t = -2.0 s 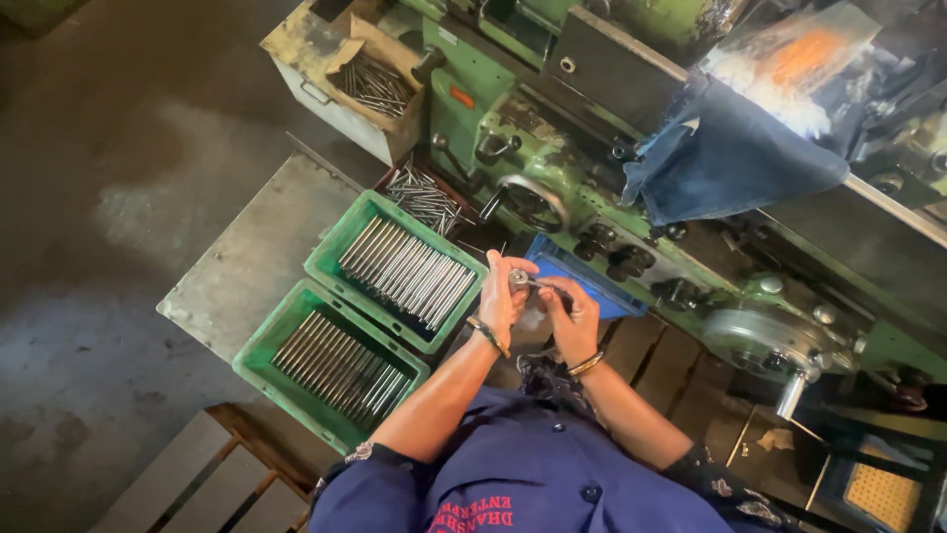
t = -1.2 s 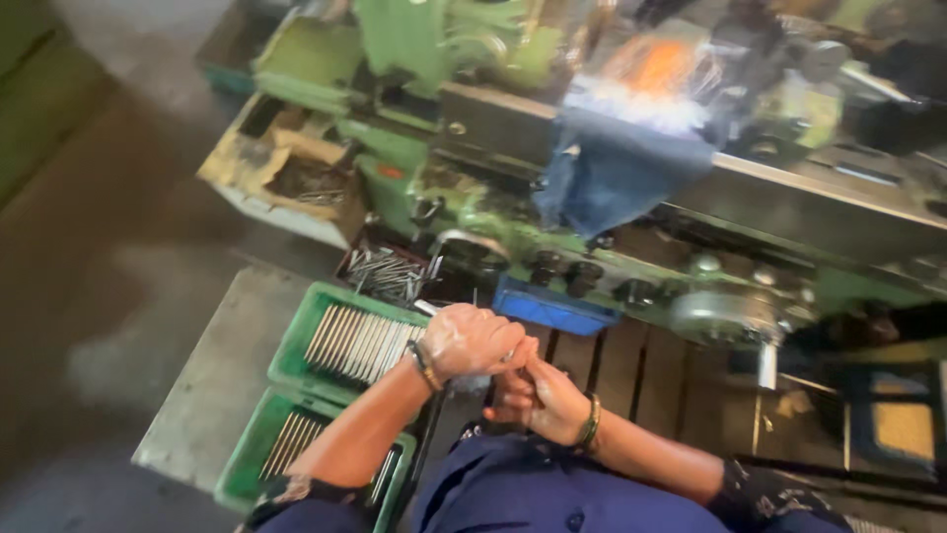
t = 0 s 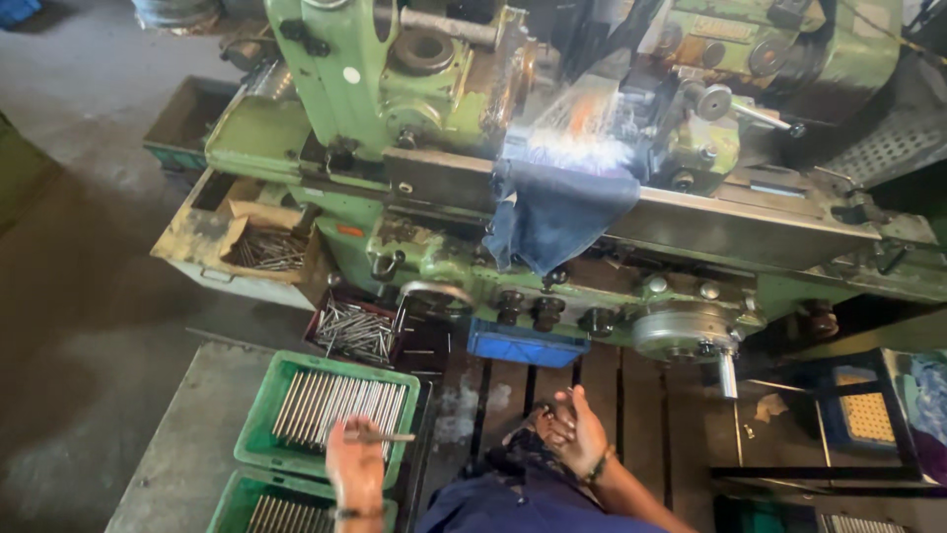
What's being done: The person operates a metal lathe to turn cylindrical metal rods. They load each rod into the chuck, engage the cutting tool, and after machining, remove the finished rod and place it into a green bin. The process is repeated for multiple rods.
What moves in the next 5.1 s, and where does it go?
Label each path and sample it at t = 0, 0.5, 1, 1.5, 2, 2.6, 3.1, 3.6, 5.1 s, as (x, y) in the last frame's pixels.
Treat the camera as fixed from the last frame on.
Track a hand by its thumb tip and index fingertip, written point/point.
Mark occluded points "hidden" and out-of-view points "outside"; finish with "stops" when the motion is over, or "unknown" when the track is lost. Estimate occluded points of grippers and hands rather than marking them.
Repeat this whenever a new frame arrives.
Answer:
steel rod: (380, 437) (408, 407) (402, 420) (413, 380) (493, 226) (620, 72) (613, 100) (610, 85) (614, 81)
small metal key wrench: (553, 413) (576, 400) (592, 406) (610, 350) hidden hidden hidden hidden hidden
tailstock lever with black knob: (765, 116) (765, 116) (765, 116) (765, 116) (765, 116) (748, 101) (743, 106) stops
left hand: (334, 414)/(346, 412) (391, 397)/(390, 394) (387, 408)/(384, 407) (402, 368)/(393, 364) (494, 215)/(479, 200) (621, 48)/(616, 54) (607, 70)/(606, 82) (606, 62)/(605, 71) (606, 55)/(604, 66)
right hand: (576, 388)/(558, 399) (571, 400)/(559, 399) (584, 405)/(577, 395) (601, 348)/(598, 340) (691, 233)/(690, 223) (774, 94)/(778, 94) (772, 101)/(774, 103) stops

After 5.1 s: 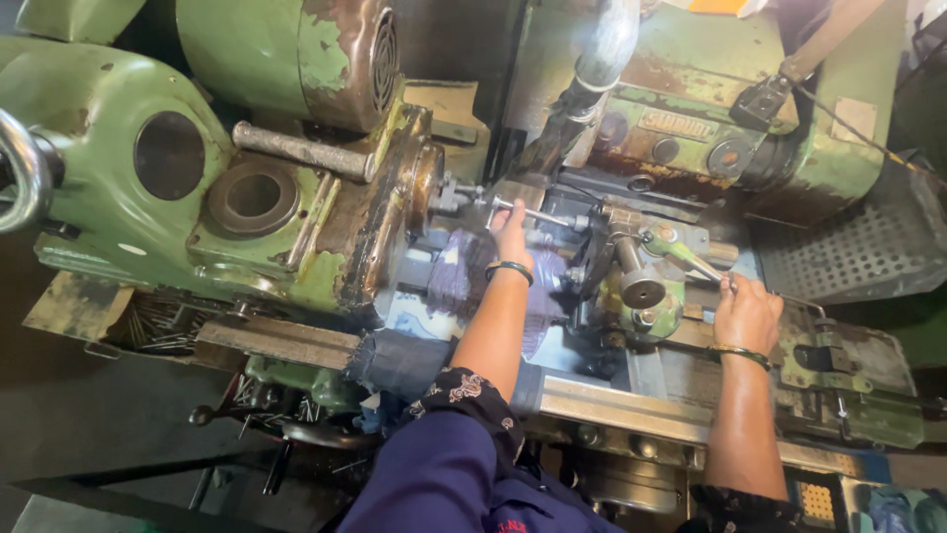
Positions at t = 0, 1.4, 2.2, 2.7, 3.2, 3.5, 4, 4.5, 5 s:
steel rod: (533, 213) (506, 209) (524, 213) (524, 216) (524, 216) (524, 216) hidden hidden hidden
steel rod: hidden hidden (514, 245) (543, 251) (394, 366) (285, 426) outside outside outside
small metal clamp ring: hidden hidden hidden hidden (380, 310) (287, 424) outside outside outside
tailstock lever with black knob: (695, 262) (689, 261) (693, 263) (712, 278) (712, 278) (712, 278) hidden hidden hidden
left hand: (519, 189)/(518, 199) (494, 185)/(493, 194) (495, 192)/(496, 195) (528, 210)/(501, 192) (402, 322)/(378, 278) (310, 424)/(293, 406) outside outside outside
right hand: (724, 281)/(728, 275) (721, 282)/(726, 289) (722, 285)/(724, 281) (900, 522)/(868, 498) (731, 453)/(716, 457) (545, 465)/(533, 468) outside outside outside

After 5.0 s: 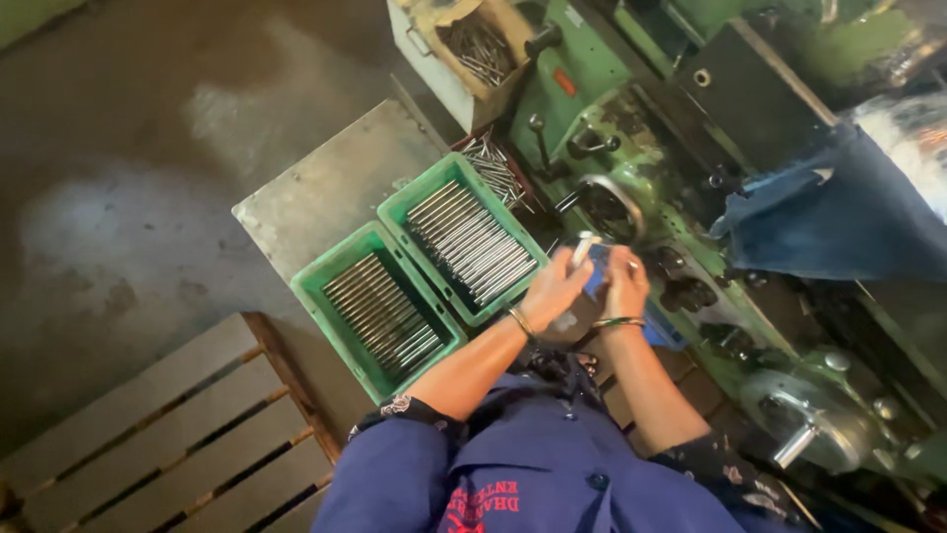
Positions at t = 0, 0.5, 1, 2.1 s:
steel rod: (582, 252) (454, 218) hidden hidden
small metal clamp ring: (590, 240) (636, 285) (619, 278) (585, 297)
small metal key wrench: (618, 258) (654, 301) (639, 290) (608, 305)
left hand: (590, 265)/(578, 261) (453, 222)/(458, 205) (402, 251)/(401, 238) (409, 304)/(405, 296)
right hand: (619, 248)/(614, 249) (667, 300)/(660, 301) (650, 290)/(646, 292) (619, 304)/(612, 306)

